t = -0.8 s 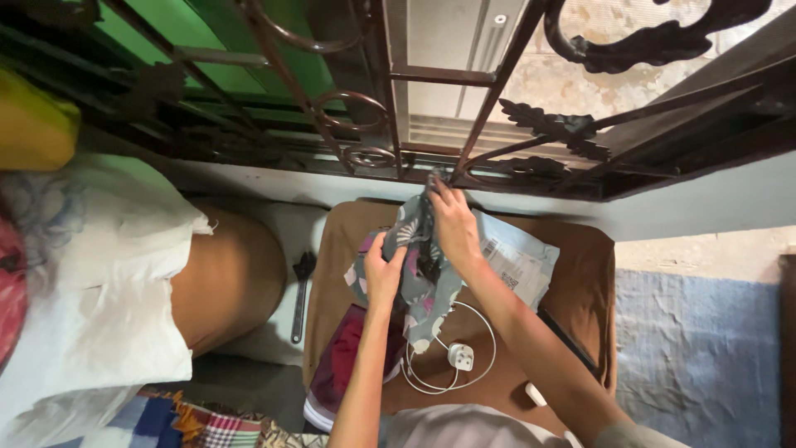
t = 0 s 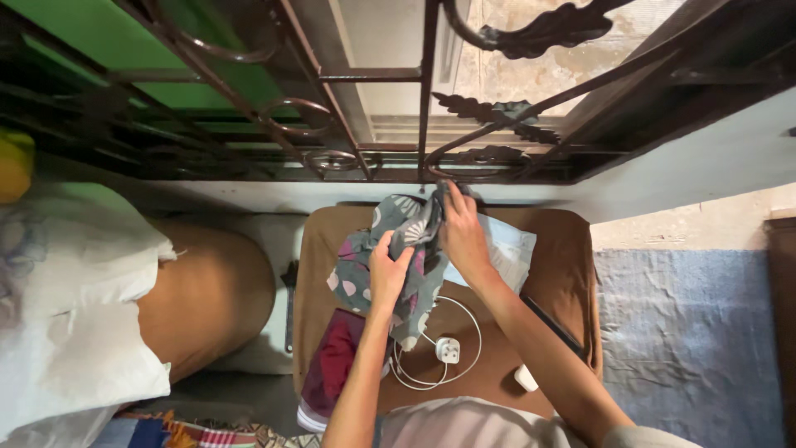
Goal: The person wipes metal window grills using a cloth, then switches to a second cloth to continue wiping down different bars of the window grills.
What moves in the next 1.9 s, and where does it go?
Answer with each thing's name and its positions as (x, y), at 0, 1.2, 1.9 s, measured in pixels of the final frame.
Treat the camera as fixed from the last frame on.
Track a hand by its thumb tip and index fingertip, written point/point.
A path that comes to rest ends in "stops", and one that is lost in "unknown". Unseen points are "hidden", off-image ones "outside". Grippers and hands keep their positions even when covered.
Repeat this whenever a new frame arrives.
gray floral patterned cloth: (398, 255) (403, 249) (414, 250)
left hand: (412, 245)/(403, 234) (436, 250)/(430, 238) (459, 248)/(451, 237)
right hand: (449, 226)/(445, 194) (459, 208)/(475, 186) (518, 198)/(530, 187)

